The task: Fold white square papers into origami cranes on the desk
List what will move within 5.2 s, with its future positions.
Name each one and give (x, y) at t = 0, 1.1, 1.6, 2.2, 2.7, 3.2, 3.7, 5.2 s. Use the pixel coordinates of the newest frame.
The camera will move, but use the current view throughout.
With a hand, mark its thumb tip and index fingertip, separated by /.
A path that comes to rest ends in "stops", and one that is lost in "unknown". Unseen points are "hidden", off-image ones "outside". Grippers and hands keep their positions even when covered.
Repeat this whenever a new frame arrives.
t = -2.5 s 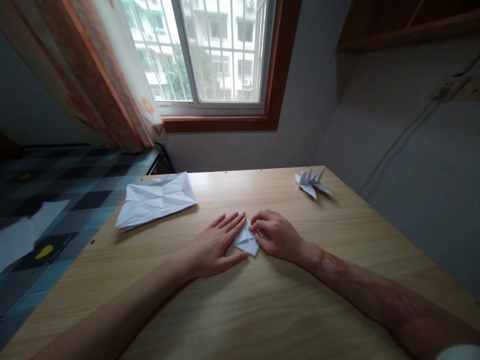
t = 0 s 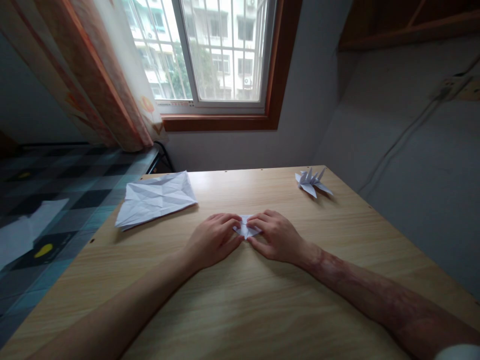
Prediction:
left hand: (242, 237)/(242, 231) (223, 224)/(233, 222) (238, 235)/(242, 229) (238, 231)/(241, 228) (238, 232)/(241, 227) (236, 234)/(245, 227) (234, 231)/(245, 224) (244, 249)/(243, 229)
right hand: (250, 240)/(247, 231) (253, 235)/(249, 236) (256, 227)/(253, 213) (255, 226)/(251, 211) (255, 227)/(251, 214) (259, 220)/(260, 219) (263, 212)/(261, 210) (249, 243)/(236, 219)

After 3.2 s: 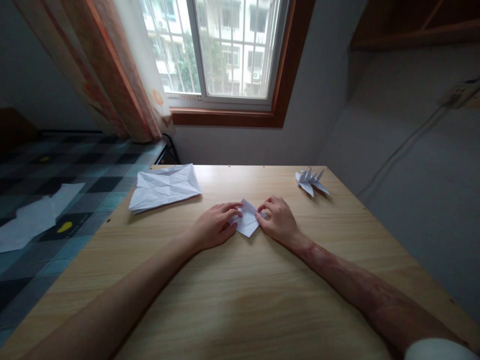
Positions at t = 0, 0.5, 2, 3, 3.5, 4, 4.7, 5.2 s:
small folded white origami paper: (247, 218) (249, 219) (241, 216) (241, 215) (241, 214) (245, 223) (236, 233) (236, 233)
left hand: (236, 224)/(244, 219) (234, 221)/(245, 216) (242, 237)/(243, 219) (239, 219)/(237, 224) (240, 224)/(238, 224) (238, 222)/(238, 224) (244, 224)/(238, 228) (239, 218)/(240, 227)
right hand: (258, 213)/(258, 213) (262, 205)/(260, 204) (247, 232)/(236, 210) (245, 234)/(245, 230) (254, 226)/(246, 226) (262, 209)/(255, 206) (255, 228)/(251, 225) (251, 231)/(242, 228)

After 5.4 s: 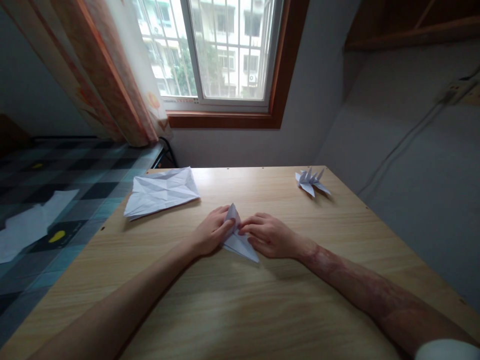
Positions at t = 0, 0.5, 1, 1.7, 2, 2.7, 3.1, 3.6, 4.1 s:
small folded white origami paper: (238, 237) (239, 238) (234, 234) (236, 231) (237, 210) (240, 230) (238, 228) (246, 225) (245, 221)
left hand: (237, 219)/(239, 230) (239, 227)/(239, 231) (233, 220)/(235, 210) (227, 231)/(240, 226) (235, 218)/(240, 217) (240, 218)/(240, 223) (232, 218)/(229, 219) (242, 232)/(242, 220) (243, 234)/(240, 224)
right hand: (250, 241)/(239, 237) (249, 235)/(246, 231) (248, 242)/(239, 233) (244, 236)/(243, 231) (249, 232)/(249, 206) (246, 233)/(249, 218) (248, 229)/(253, 231) (251, 226)/(250, 210) (252, 224)/(252, 208)

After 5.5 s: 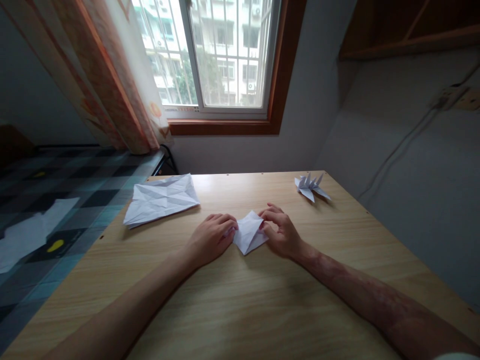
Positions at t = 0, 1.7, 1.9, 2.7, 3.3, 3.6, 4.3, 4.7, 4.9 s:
small folded white origami paper: (249, 232) (241, 227) (244, 232) (245, 238) (237, 238) stops
left hand: (234, 231)/(239, 232) (235, 232)/(238, 230) (234, 232)/(234, 233) (240, 236)/(237, 238) (236, 229)/(235, 231) (233, 227)/(230, 223) (227, 250)/(248, 225) (231, 249)/(250, 227) (233, 240)/(249, 226)
right hand: (264, 225)/(261, 230) (258, 221)/(256, 212) (256, 221)/(255, 219) (252, 233)/(261, 239) (246, 249)/(238, 240) (247, 253)/(237, 243) (242, 265)/(238, 241) (242, 263)/(239, 239) (242, 269)/(238, 237)

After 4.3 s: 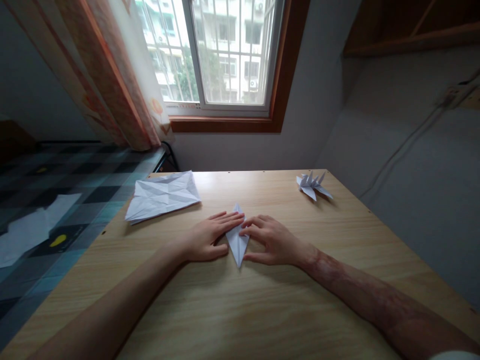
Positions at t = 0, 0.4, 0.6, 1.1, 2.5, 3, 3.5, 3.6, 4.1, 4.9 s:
small folded white origami paper: (238, 238) (239, 237) (241, 236) (238, 238) (239, 238) (240, 232) stops
left hand: (227, 247)/(249, 222) (232, 246)/(251, 224) (234, 237)/(251, 224) (230, 238)/(248, 224) (235, 233)/(240, 223) (230, 226)/(237, 225) (236, 235)/(237, 237) (237, 234)/(237, 238) (235, 233)/(241, 236) (236, 231)/(242, 229)
right hand: (243, 262)/(239, 238) (243, 260)/(240, 237) (243, 266)/(239, 234) (244, 253)/(240, 237) (249, 233)/(249, 220) (250, 232)/(252, 221) (247, 243)/(245, 233) (249, 237)/(247, 235) (251, 231)/(245, 224) (252, 234)/(242, 230)

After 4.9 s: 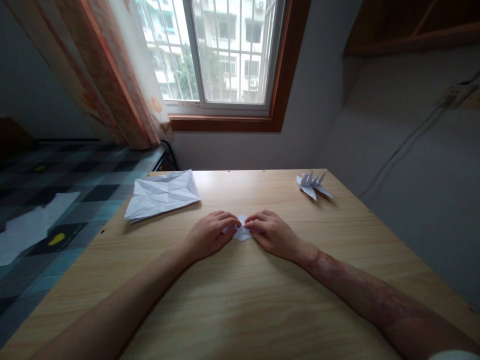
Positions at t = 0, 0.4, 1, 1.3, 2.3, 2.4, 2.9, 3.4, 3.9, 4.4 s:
left hand: (236, 230)/(242, 228) (237, 238)/(244, 235) (240, 240)/(247, 233) (240, 240)/(247, 233) (233, 225)/(235, 226) (234, 226)/(235, 223) (236, 235)/(243, 235) (239, 233)/(242, 235) stops
right hand: (251, 233)/(242, 229) (249, 233)/(242, 232) (249, 237)/(245, 236) (251, 238)/(244, 236) (257, 220)/(250, 215) (256, 219)/(249, 214) (256, 223)/(251, 223) (251, 233)/(251, 232) (253, 227)/(247, 221) (251, 232)/(241, 225)

